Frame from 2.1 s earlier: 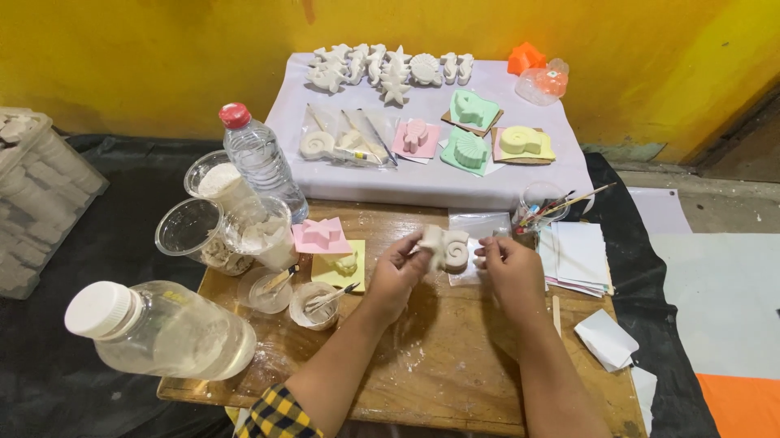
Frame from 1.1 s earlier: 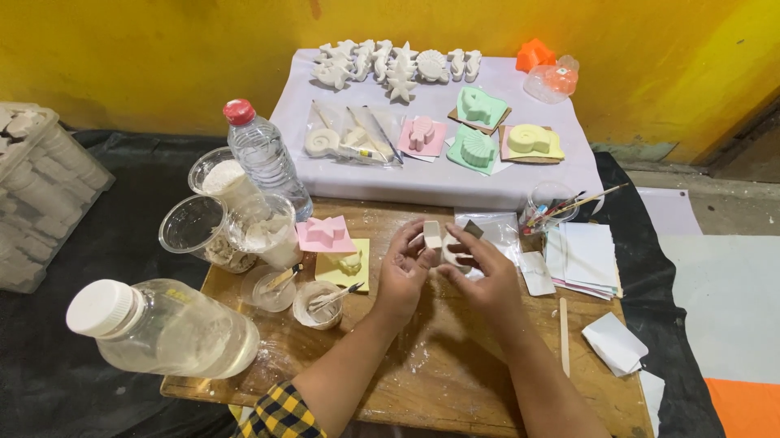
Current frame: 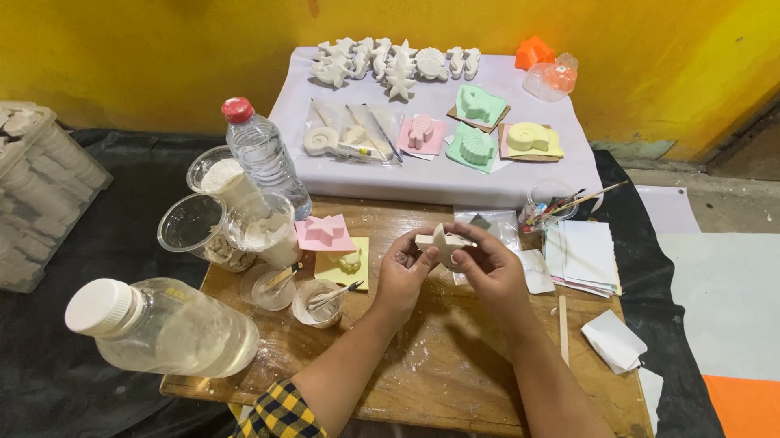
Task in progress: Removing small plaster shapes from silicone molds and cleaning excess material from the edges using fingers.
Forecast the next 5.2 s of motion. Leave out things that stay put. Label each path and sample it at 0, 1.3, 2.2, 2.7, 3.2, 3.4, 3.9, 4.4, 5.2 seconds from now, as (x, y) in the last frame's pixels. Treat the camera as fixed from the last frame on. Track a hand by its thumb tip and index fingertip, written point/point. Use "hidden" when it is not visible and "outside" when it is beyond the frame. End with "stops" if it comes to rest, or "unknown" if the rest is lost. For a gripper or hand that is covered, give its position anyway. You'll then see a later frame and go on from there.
small dark sandpaper piece: (480, 223) (449, 254) (452, 251) (451, 261) (452, 258) (451, 260) (450, 263) (459, 255) (465, 241)
right hand: (453, 258)/(455, 225) (448, 261)/(456, 253) (450, 258)/(463, 251) (444, 266)/(462, 254) (447, 263)/(464, 254) (448, 269)/(463, 258) (453, 270)/(468, 259) (443, 266)/(447, 265) (469, 247)/(457, 258)

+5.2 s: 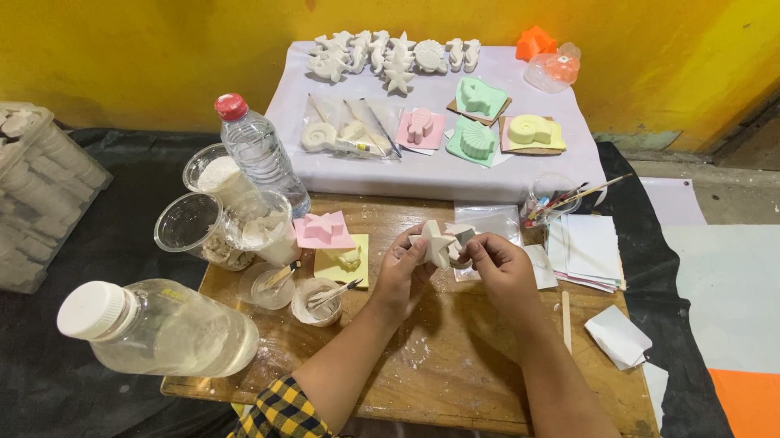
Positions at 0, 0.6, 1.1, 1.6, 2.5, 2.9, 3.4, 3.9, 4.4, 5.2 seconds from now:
small dark sandpaper piece: (466, 237) (451, 245) (451, 245) (454, 244) (450, 247) (457, 249) (459, 247) (462, 246) (465, 244) (454, 259)
left hand: (421, 240)/(430, 228) (429, 239)/(434, 229) (430, 238)/(440, 230) (429, 239)/(438, 232) (427, 240)/(422, 227) (438, 246)/(430, 227) (436, 246)/(432, 230) (433, 244)/(431, 232) (430, 242)/(431, 230) (447, 250)/(440, 237)
right hand: (470, 242)/(458, 254) (462, 256)/(463, 255) (454, 249)/(462, 248) (453, 251)/(461, 249) (452, 256)/(456, 249) (452, 252)/(458, 259) (445, 258)/(456, 267) (442, 265)/(454, 273) (470, 240)/(470, 254) (457, 257)/(468, 253)

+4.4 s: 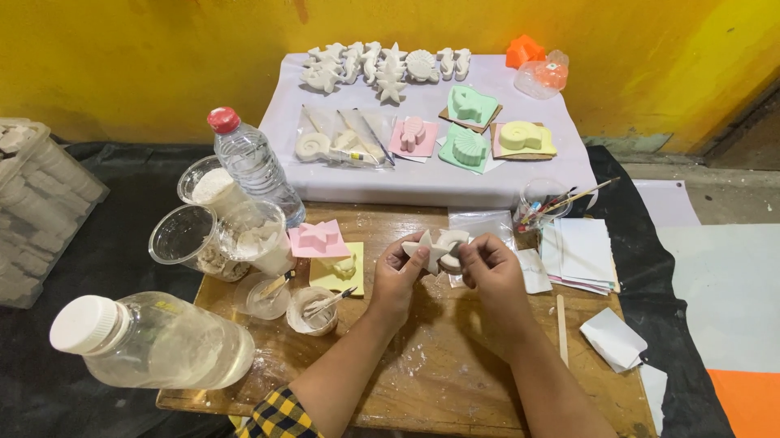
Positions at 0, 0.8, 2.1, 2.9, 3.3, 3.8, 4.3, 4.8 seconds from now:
small dark sandpaper piece: (457, 249) (446, 264) hidden (447, 269) (456, 261) (474, 246) (471, 246) (447, 266)
left hand: (423, 248)/(424, 236) (439, 255)/(432, 243) (435, 253)/(432, 243) (441, 258)/(437, 248) (445, 260)/(441, 250) (442, 260)/(435, 247) (435, 251)/(429, 248) (439, 258)/(442, 246)
right hand: (461, 245)/(462, 259) (450, 262)/(460, 258) (453, 270)/(459, 264) (451, 267)/(460, 265) (455, 257)/(466, 259) (479, 244)/(481, 238) (471, 250)/(474, 245) (454, 266)/(457, 257)

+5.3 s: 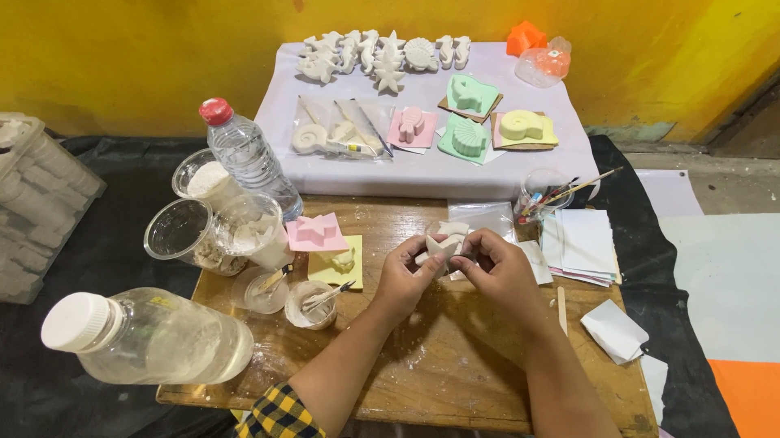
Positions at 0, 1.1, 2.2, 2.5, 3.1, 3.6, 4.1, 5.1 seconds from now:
left hand: (444, 254)/(444, 238) (437, 251)/(439, 234) (445, 257)/(449, 244) (445, 258)/(448, 243) (434, 247)/(429, 236) (443, 257)/(435, 246) stops
right hand: (456, 259)/(460, 257) (452, 264)/(461, 260) (462, 250)/(470, 254) (462, 249)/(473, 251) (464, 250)/(463, 240) (458, 257)/(464, 253) stops

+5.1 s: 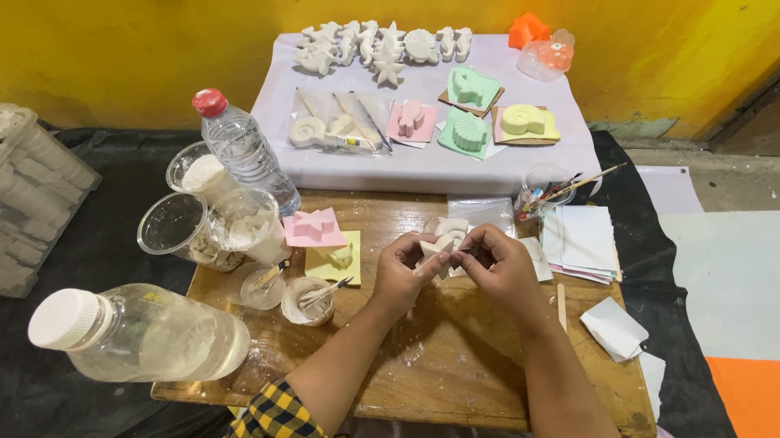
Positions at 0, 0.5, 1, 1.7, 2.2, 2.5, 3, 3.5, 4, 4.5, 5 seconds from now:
white plaster starfish: (436, 252) (430, 246) (436, 238) (426, 237) (418, 237) (424, 240) (417, 237) (421, 239) (427, 245) (428, 246) (423, 238)
small dark sandpaper piece: hidden (467, 249) (459, 220) (468, 219) (471, 222) (463, 221) (469, 227) (468, 224) (465, 222) (484, 220) (490, 222)
left hand: (450, 257)/(439, 242) (433, 245)/(428, 237) (438, 246)/(430, 228) (432, 243)/(419, 225) (421, 236)/(414, 228) (427, 240)/(420, 230) (417, 238)/(413, 232) (420, 237)/(417, 230) (425, 236)/(428, 242) (423, 235)/(427, 243) (420, 232)/(420, 221)
right hand: (455, 253)/(460, 251) (469, 246)/(473, 242) (440, 244)/(449, 228) (469, 236)/(456, 225) (471, 239)/(457, 234) (454, 237)/(446, 234) (457, 238)/(456, 246) (450, 239)/(452, 241) (438, 250)/(449, 238) (451, 240)/(461, 236) (475, 231)/(470, 236)

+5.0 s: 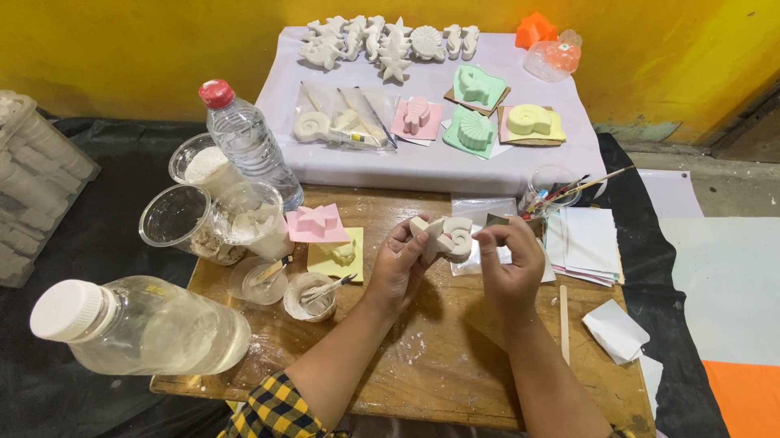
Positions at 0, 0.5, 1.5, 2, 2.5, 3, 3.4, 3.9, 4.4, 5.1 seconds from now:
small dark sandpaper piece: (496, 221) (463, 231) (472, 228) hidden hidden hidden hidden hidden hidden (467, 250)
left hand: (425, 230)/(425, 219) (427, 236)/(418, 233) (428, 240)/(417, 232) (421, 234)/(412, 230) (429, 239)/(417, 232) (413, 230)/(412, 233) (413, 229)/(419, 229) (419, 230)/(421, 233) (405, 226)/(419, 230) (412, 230)/(435, 234)
right hand: (481, 231)/(475, 236) (438, 248)/(443, 237) (452, 238)/(451, 240) (448, 240)/(455, 251) (429, 253)/(448, 244) (438, 247)/(449, 257) (425, 277)/(439, 268) (433, 257)/(446, 252) (443, 248)/(452, 253) (432, 274)/(454, 253)

